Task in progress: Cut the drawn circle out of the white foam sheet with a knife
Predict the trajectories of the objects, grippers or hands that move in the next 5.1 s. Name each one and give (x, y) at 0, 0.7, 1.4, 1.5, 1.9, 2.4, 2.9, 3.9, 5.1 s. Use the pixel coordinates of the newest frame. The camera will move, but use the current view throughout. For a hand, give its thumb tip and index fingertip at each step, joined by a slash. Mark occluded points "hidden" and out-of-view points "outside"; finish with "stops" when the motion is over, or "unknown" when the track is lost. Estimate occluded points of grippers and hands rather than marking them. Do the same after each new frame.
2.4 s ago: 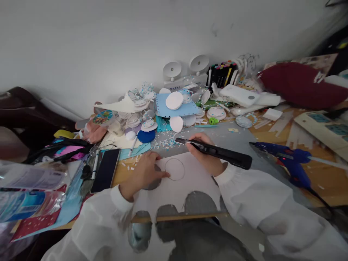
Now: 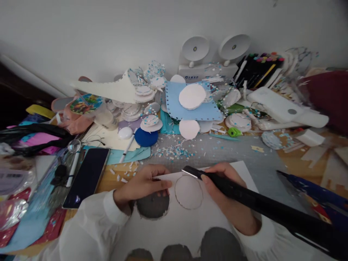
black utility knife: (261, 205) (255, 188) (253, 202) (250, 206) (241, 208) (232, 206) (235, 208) (236, 217) (232, 214)
white foam sheet with circular cutouts: (185, 227) (178, 230) stops
left hand: (176, 183)/(172, 186) (176, 185)/(173, 187) (173, 179)/(166, 190) (173, 180)/(167, 191) (172, 180)/(167, 191) (171, 178)/(165, 189) stops
right hand: (202, 176)/(206, 175) (201, 167)/(203, 164) (204, 175)/(204, 172) (201, 176)/(201, 174) (190, 179)/(190, 179) (189, 185)/(189, 176) (189, 186)/(189, 179) (187, 192)/(187, 184) (186, 191)/(187, 182)

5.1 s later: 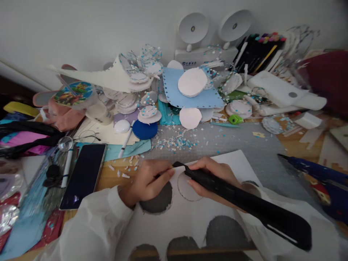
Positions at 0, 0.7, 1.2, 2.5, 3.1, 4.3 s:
black utility knife: (242, 199) (242, 203) (248, 195) (267, 191) (255, 203) (238, 213)
left hand: (174, 170)/(168, 182) (173, 171)/(168, 181) (173, 171)/(170, 180) (176, 175)/(173, 181) (173, 177)/(174, 183) (168, 179)/(163, 184)
right hand: (191, 182)/(193, 172) (190, 187)/(189, 174) (193, 179)/(195, 170) (206, 172)/(210, 168) (196, 183)/(197, 173) (189, 190)/(190, 180)

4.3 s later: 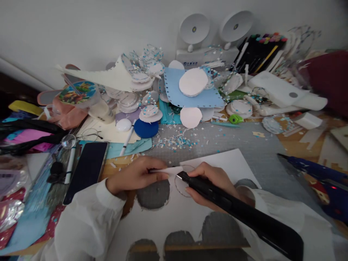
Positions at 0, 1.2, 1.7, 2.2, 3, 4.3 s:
black utility knife: (237, 209) (266, 164) (281, 171) (288, 177) (242, 191) (237, 176)
white foam sheet with circular cutouts: (184, 215) (192, 230) (202, 252) (191, 219) (185, 207) (186, 208)
left hand: (169, 176)/(164, 181) (176, 191)/(173, 179) (181, 210)/(180, 191) (176, 182)/(168, 176) (171, 168)/(171, 166) (170, 171)/(174, 169)
right hand: (188, 188)/(190, 178) (235, 161)/(230, 165) (253, 175)/(243, 169) (230, 159)/(228, 160) (195, 176)/(196, 166) (199, 174)/(200, 167)

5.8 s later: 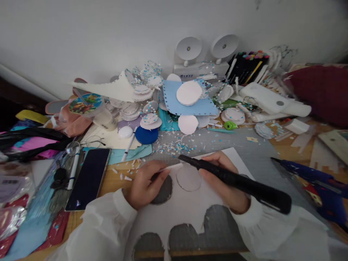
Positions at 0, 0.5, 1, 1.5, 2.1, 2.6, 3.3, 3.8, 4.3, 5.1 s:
black utility knife: (237, 181) (241, 178) (234, 170) (228, 171) (225, 176) (223, 176) (224, 171) (231, 157) (231, 159) (244, 170)
white foam sheet with circular cutouts: (185, 209) (184, 209) (184, 208) (184, 209) (185, 210) (184, 209) (184, 209) (187, 216) (188, 217) (189, 218)
small white foam offcut: hidden hidden hidden hidden hidden hidden (168, 164) (108, 214) hidden hidden
left hand: (167, 172)/(169, 171) (167, 169)/(169, 170) (169, 169)/(171, 172) (169, 169)/(173, 169) (169, 169)/(172, 169) (169, 169)/(172, 170) (165, 164)/(168, 165) (126, 210)/(137, 211) (84, 237)/(84, 240) (184, 196)/(176, 182)
right hand: (201, 170)/(203, 164) (207, 166)/(209, 162) (215, 177)/(210, 163) (207, 176)/(198, 176) (197, 179)/(192, 179) (198, 180)/(192, 179) (201, 177)/(195, 174) (215, 154)/(207, 153) (215, 155)/(208, 154) (220, 155)/(211, 153)

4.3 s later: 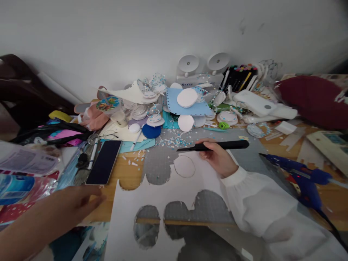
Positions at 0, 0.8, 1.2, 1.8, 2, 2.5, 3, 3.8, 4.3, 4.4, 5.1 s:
black utility knife: (216, 146) (226, 154) (228, 155) (221, 155) (210, 154) (214, 157) (214, 156) (219, 164) (215, 167) (213, 168) (217, 169)
white foam sheet with circular cutouts: (180, 190) (181, 192) (180, 186) (177, 181) (178, 182) (177, 182) (177, 182) (177, 184) stops
left hand: (103, 196)/(101, 201) (179, 178)/(173, 168) (178, 172)/(175, 162) (179, 164)/(177, 161) (179, 165)/(176, 162) (179, 165)/(175, 166) (173, 167)/(169, 171) (175, 175)/(171, 173) stops
right hand: (204, 143)/(199, 143) (208, 143)/(202, 143) (206, 144)/(205, 139) (192, 146)/(195, 143) (188, 147)/(191, 143) (191, 147)/(189, 144) (189, 148)/(188, 148) (193, 150)/(189, 149) (183, 156)/(181, 157) (182, 157)/(180, 158) (182, 161)/(181, 165)

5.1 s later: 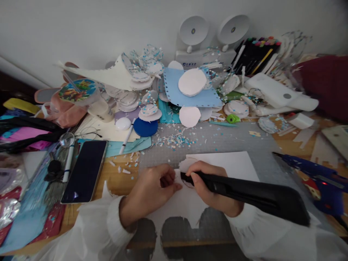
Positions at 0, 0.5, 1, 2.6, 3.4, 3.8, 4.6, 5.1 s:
black utility knife: (244, 191) (248, 190) (247, 187) (274, 153) (251, 152) (253, 163) (240, 161) (237, 163)
white foam sheet with circular cutouts: (183, 204) (184, 204) (184, 204) (185, 202) (185, 213) (180, 211) stops
left hand: (179, 186)/(175, 184) (179, 186)/(175, 183) (180, 189)/(168, 179) (179, 178)/(177, 165) (190, 185)/(194, 174) (190, 185)/(192, 178) (185, 182)/(180, 179) (186, 181)/(179, 181)
right hand: (191, 173)/(189, 179) (196, 172)/(192, 180) (194, 172)/(191, 179) (257, 141)/(244, 153) (211, 150)/(210, 149) (211, 147)/(210, 144) (196, 159)/(194, 162) (193, 163)/(192, 165)

